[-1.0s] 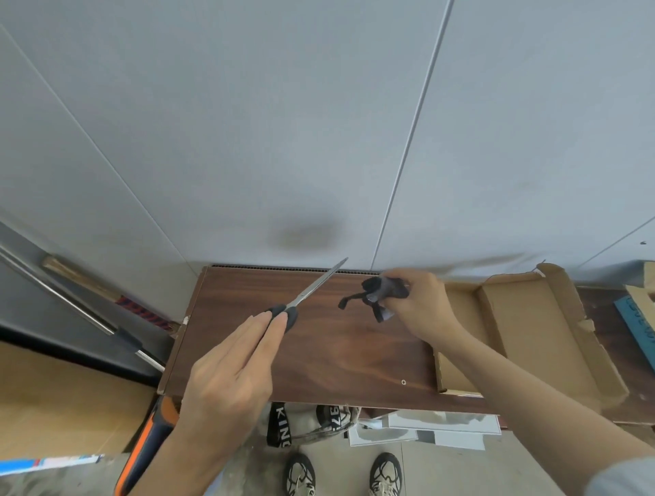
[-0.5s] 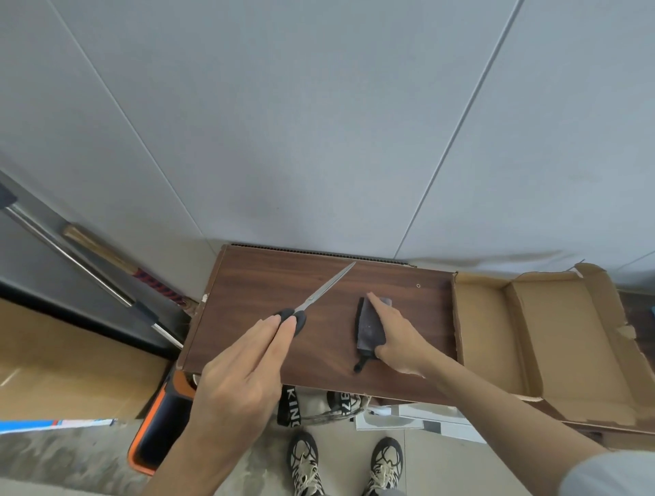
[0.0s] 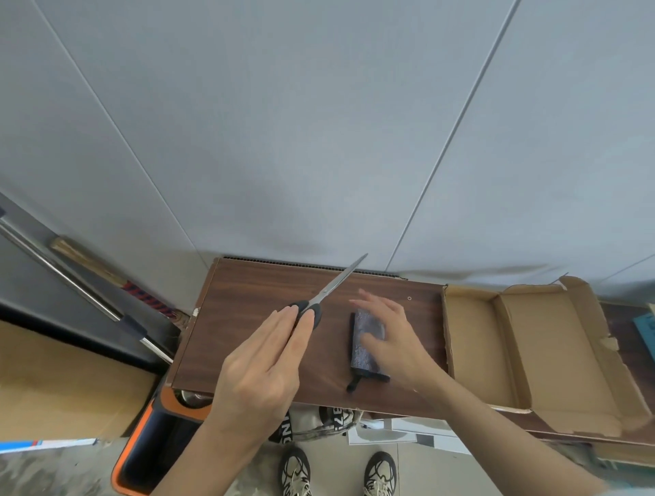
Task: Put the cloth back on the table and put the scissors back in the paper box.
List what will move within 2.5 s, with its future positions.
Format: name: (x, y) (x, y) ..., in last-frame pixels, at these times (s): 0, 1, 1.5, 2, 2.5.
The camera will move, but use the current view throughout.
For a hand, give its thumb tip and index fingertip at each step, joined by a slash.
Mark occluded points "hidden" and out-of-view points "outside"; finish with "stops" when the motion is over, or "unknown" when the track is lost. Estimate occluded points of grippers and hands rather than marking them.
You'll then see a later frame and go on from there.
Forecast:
black-handled scissors: (323, 292) (448, 237) (529, 236) (535, 283) (500, 337)
left hand: (285, 326)/(300, 306) (414, 262)/(406, 240) (493, 269)/(497, 257) (509, 311)/(509, 311) (482, 365)/(483, 370)
right hand: (362, 338)/(346, 302) (458, 276)/(447, 271) (541, 276)/(530, 260) (567, 310)/(554, 319) (527, 362)/(525, 377)

